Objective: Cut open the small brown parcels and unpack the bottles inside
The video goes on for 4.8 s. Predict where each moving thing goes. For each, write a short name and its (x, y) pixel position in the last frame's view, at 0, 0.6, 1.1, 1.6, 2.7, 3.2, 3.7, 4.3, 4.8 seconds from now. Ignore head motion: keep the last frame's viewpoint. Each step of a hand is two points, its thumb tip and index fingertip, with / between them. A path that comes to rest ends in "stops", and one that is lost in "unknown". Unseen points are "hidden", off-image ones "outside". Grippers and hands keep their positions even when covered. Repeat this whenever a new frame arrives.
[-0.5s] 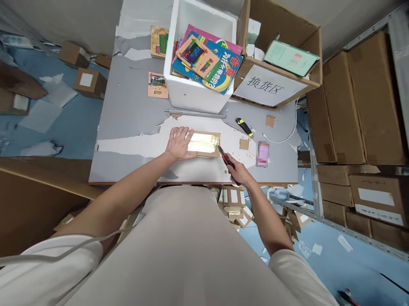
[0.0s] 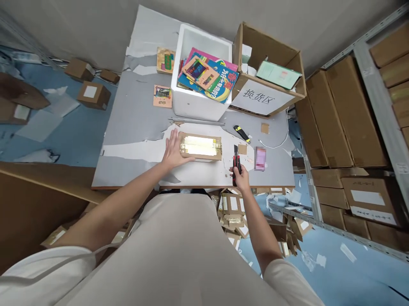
small brown cardboard parcel: (200, 147) (197, 161) (198, 160) (198, 155) (198, 149) (200, 150) (204, 152) stops
red and black utility knife: (236, 164) (223, 161) (221, 173) (225, 154) (209, 153) (245, 164) (231, 166) (233, 164) (230, 178)
left hand: (194, 161)/(181, 135) (177, 158)/(179, 159) (179, 176)/(177, 165) (183, 163)/(178, 156) (186, 161)/(191, 159) (189, 161)/(192, 158) (199, 166)/(201, 140) (199, 164)/(201, 138) (199, 163)/(200, 137)
right hand: (234, 167)/(235, 163) (221, 162)/(222, 160) (214, 179)/(219, 174) (220, 156)/(224, 157) (217, 155)/(204, 149) (248, 169)/(241, 158) (231, 167)/(232, 158) (232, 167)/(229, 156) (231, 180)/(228, 170)

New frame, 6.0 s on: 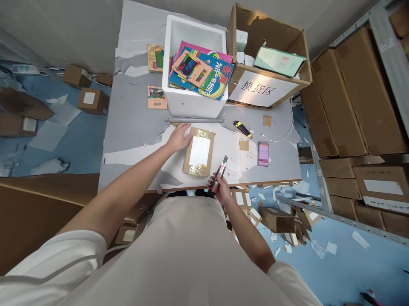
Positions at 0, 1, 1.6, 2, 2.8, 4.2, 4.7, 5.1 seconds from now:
small brown cardboard parcel: (199, 151) (198, 147) (198, 147) (199, 148) (198, 149) (196, 143) (196, 149) (195, 150)
red and black utility knife: (220, 174) (228, 150) (229, 154) (235, 156) (236, 170) (231, 176) stops
left hand: (191, 137)/(191, 126) (190, 159)/(189, 136) (196, 163)/(192, 136) (197, 161)/(192, 136) (197, 162)/(192, 136) (190, 169)/(188, 145) (176, 159)/(180, 138) (183, 156)/(183, 148)
right hand: (218, 173)/(215, 174) (226, 151)/(227, 147) (227, 158)/(227, 147) (230, 159)/(225, 148) (235, 173)/(234, 161) (211, 135)/(214, 124) (213, 169)/(208, 166) (217, 162)/(209, 162)

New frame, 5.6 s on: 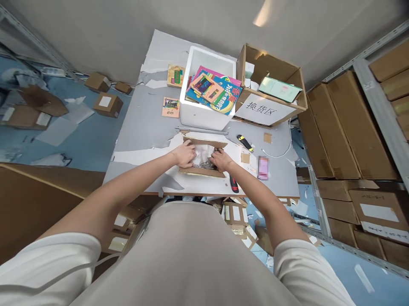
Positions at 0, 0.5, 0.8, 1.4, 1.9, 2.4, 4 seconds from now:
green product box: hidden (190, 155) (190, 155) (190, 155) (190, 155) (190, 155) (209, 160)
left hand: (194, 165)/(193, 161) (181, 158)/(184, 155) (195, 170)/(185, 149) (197, 172)/(186, 148) (195, 169)/(186, 148) (202, 166)/(202, 155) (187, 163)/(199, 156)
right hand: (218, 169)/(211, 161) (219, 163)/(219, 156) (215, 164)/(215, 155) (219, 161)/(219, 158) (232, 167)/(229, 156) (212, 161)/(210, 152) (219, 163)/(214, 156)

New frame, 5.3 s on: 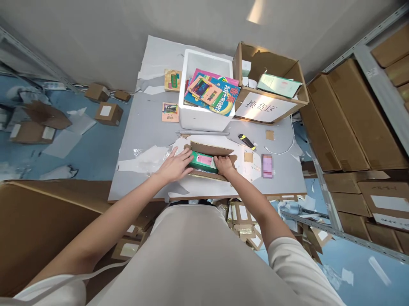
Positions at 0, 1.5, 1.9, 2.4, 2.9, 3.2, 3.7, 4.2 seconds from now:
small brown cardboard parcel: (208, 162) (208, 148) (213, 147) stops
green product box: (204, 162) (241, 169) (214, 182) (213, 185) (214, 182) (213, 181) (211, 183) (214, 181)
pale green bottle with steel cap: hidden hidden hidden (213, 184) (214, 182) (213, 180) (211, 182) (229, 164)
left hand: (189, 169)/(193, 154) (198, 159)/(189, 136) (196, 156)/(189, 140) (217, 192)/(214, 178) (218, 193)/(212, 169) (217, 191)/(211, 171) (215, 189)/(213, 173) (216, 189)/(206, 162)
right hand: (220, 170)/(216, 161) (241, 184)/(261, 181) (212, 191)/(216, 186) (213, 193)/(212, 181) (217, 187)/(213, 170) (217, 185)/(213, 173) (216, 182)/(211, 182) (246, 156)/(241, 140)

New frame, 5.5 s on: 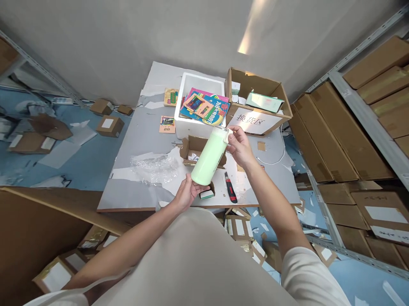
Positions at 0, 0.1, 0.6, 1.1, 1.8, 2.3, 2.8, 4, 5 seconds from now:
small brown cardboard parcel: (198, 151) (198, 151) (198, 151) (198, 151) (198, 151) (198, 151) (198, 151) (198, 151) (210, 144)
green product box: (206, 192) (206, 192) (206, 192) (206, 192) (206, 194) (198, 191) (201, 192) (207, 190) (285, 70)
pale green bottle with steel cap: (210, 157) (210, 157) (209, 158) (211, 162) (225, 178) (217, 189) (204, 189) (207, 191) hidden
left hand: (188, 172)/(204, 174) (189, 172)/(204, 173) (188, 177)/(200, 174) (194, 183)/(198, 175) (206, 201)/(203, 182) (202, 198)/(201, 180) (200, 198)/(201, 182) (206, 201)/(204, 179) (189, 163)/(189, 162)
right hand: (231, 134)/(227, 130) (229, 134)/(227, 131) (226, 141)/(224, 132) (228, 150)/(224, 129) (236, 181)/(246, 163) (222, 201)/(230, 180) (206, 201)/(201, 185) (208, 203)/(208, 191) (292, 76)/(305, 60)

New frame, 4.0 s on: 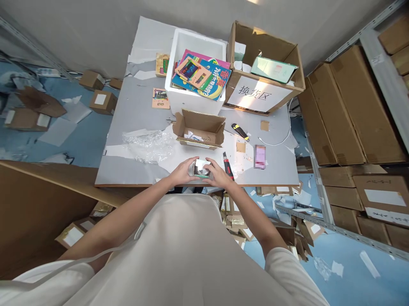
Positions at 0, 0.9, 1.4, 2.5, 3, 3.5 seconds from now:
small brown cardboard parcel: (200, 130) (202, 120) (201, 113) (199, 141) (192, 155) (187, 159)
green product box: (201, 169) (307, 9) (252, 45) (248, 58) stops
left hand: (200, 179)/(199, 158) (183, 140)/(183, 140) (181, 142)/(181, 139) (180, 148)/(177, 142) (183, 160)/(175, 151) (173, 161)/(171, 157)
right hand: (203, 182)/(202, 170) (316, 17)/outside (253, 42)/(262, 36) (217, 158)/(218, 153) (216, 165)/(213, 165) (215, 167)/(213, 163)

